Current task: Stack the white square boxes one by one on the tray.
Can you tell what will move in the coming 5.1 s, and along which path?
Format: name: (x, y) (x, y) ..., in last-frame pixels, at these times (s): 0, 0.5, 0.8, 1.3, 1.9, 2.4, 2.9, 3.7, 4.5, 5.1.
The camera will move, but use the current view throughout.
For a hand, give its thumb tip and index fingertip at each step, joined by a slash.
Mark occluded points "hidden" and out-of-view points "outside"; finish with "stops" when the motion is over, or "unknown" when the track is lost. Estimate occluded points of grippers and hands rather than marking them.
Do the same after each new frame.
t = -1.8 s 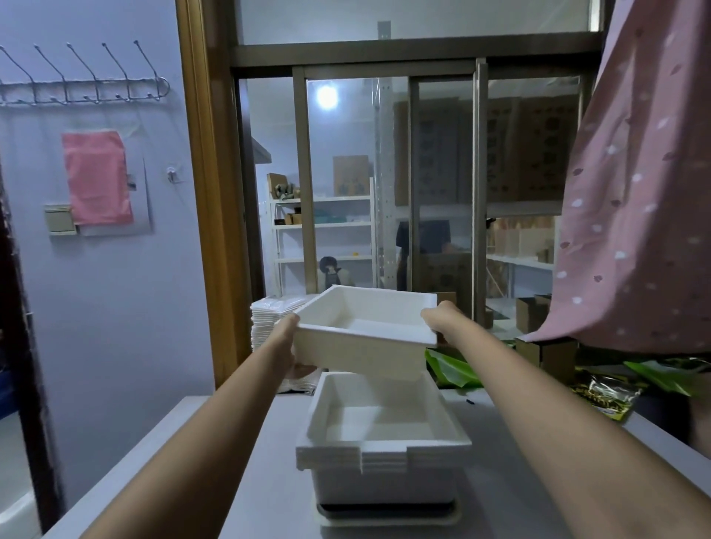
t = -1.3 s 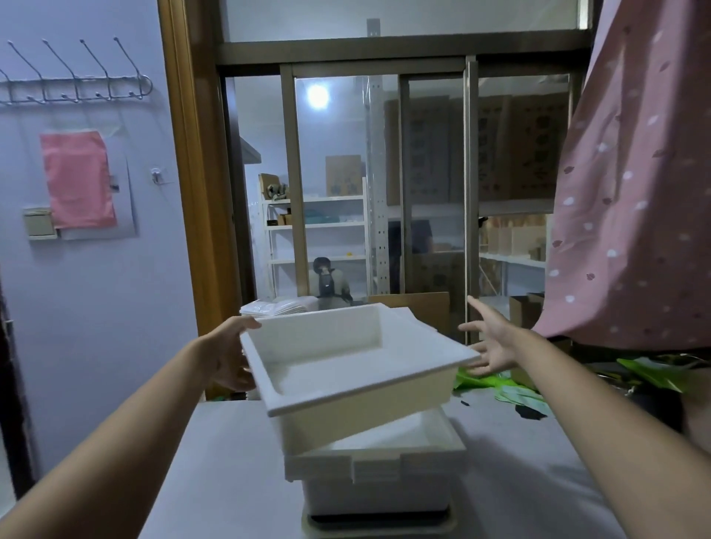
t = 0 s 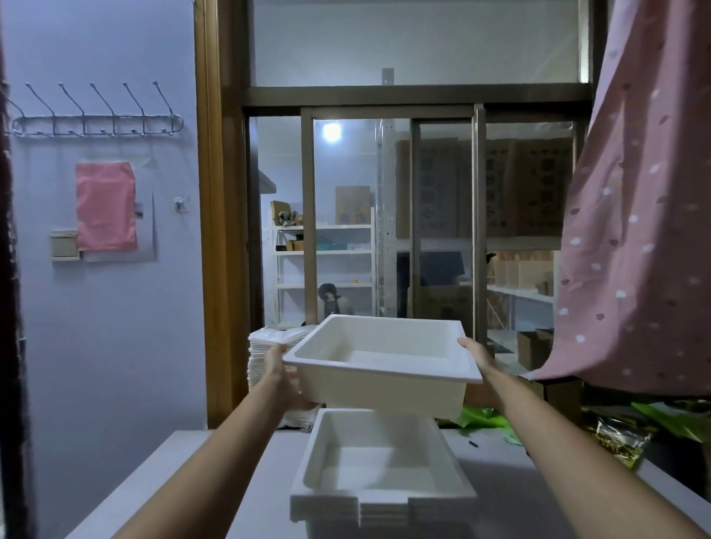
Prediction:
white square plastic box: (382, 361) (361, 343) (351, 345) (373, 354) (385, 399) (377, 428) (379, 452) (380, 459) (380, 459) (372, 457)
left hand: (294, 343)/(308, 363) (339, 338)/(327, 360) (308, 333)/(309, 348) (310, 329)/(308, 349) (317, 377)/(321, 381) (313, 403)/(317, 404) (314, 431)/(321, 430) (313, 439)/(323, 437) (312, 437)/(322, 436) (246, 402)/(248, 409)
right hand: (461, 343)/(450, 354) (427, 334)/(405, 349) (453, 328)/(428, 359) (459, 328)/(447, 343) (447, 374)/(447, 376) (442, 404)/(440, 407) (435, 427)/(435, 421) (436, 435)/(437, 429) (442, 433)/(440, 438) (382, 393)/(383, 391)

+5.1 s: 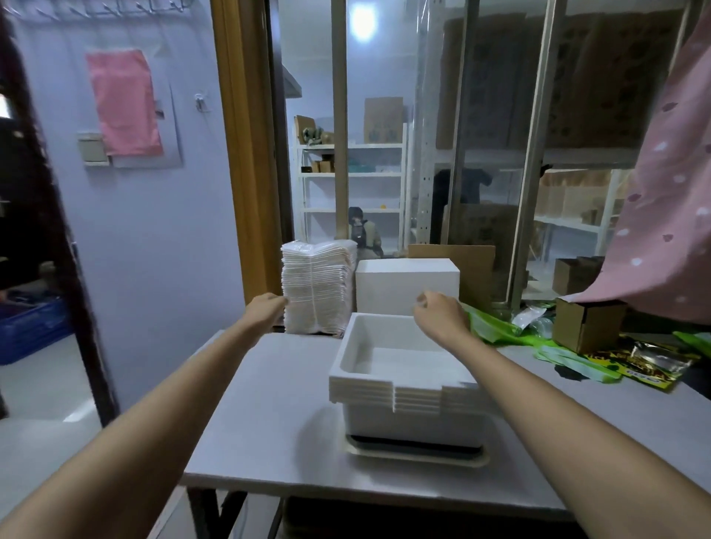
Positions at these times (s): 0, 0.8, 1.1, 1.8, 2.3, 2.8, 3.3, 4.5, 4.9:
white square plastic box: hidden outside outside outside outside outside outside (192, 271) (360, 263)
left hand: (286, 302)/(288, 308) outside outside outside outside outside outside (82, 285)/(79, 289) (276, 257)/(272, 255)
right hand: (421, 301)/(421, 300) outside outside outside outside outside outside (272, 263)/(276, 259) (420, 259)/(427, 262)

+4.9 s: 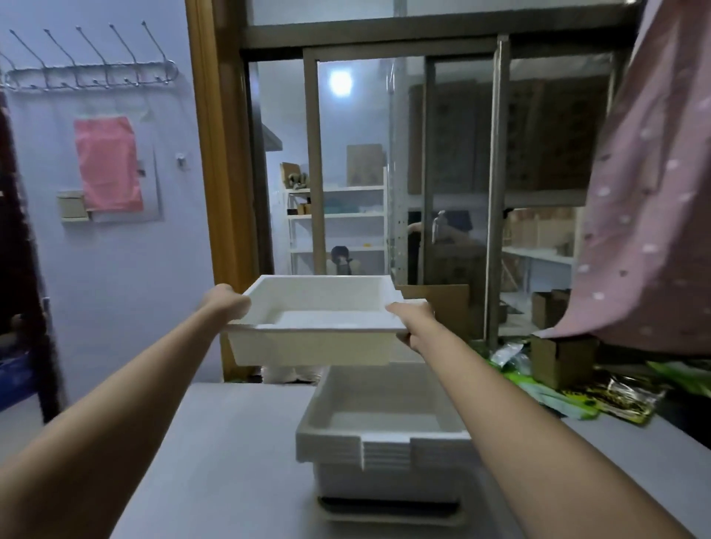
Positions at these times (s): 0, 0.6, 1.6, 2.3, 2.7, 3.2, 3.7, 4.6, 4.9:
white square plastic box: (319, 318) (375, 305) (362, 319) (385, 358) (384, 364) (386, 380) (385, 387) stops
left hand: (243, 311)/(239, 309) (336, 287)/(333, 325) (299, 293)/(298, 313) (316, 328)/(321, 335) (316, 336)/(320, 340) (318, 361)/(320, 363) (315, 370)/(317, 374) (315, 369)/(318, 373) (313, 376)/(313, 377)
right hand: (384, 307)/(392, 309) (439, 297)/(447, 299) (481, 289)/(473, 302) (440, 324)/(443, 332) (439, 331)/(442, 336) (439, 345)/(441, 353) (440, 358)/(442, 364) (443, 365)/(446, 367) (444, 366)/(445, 369)

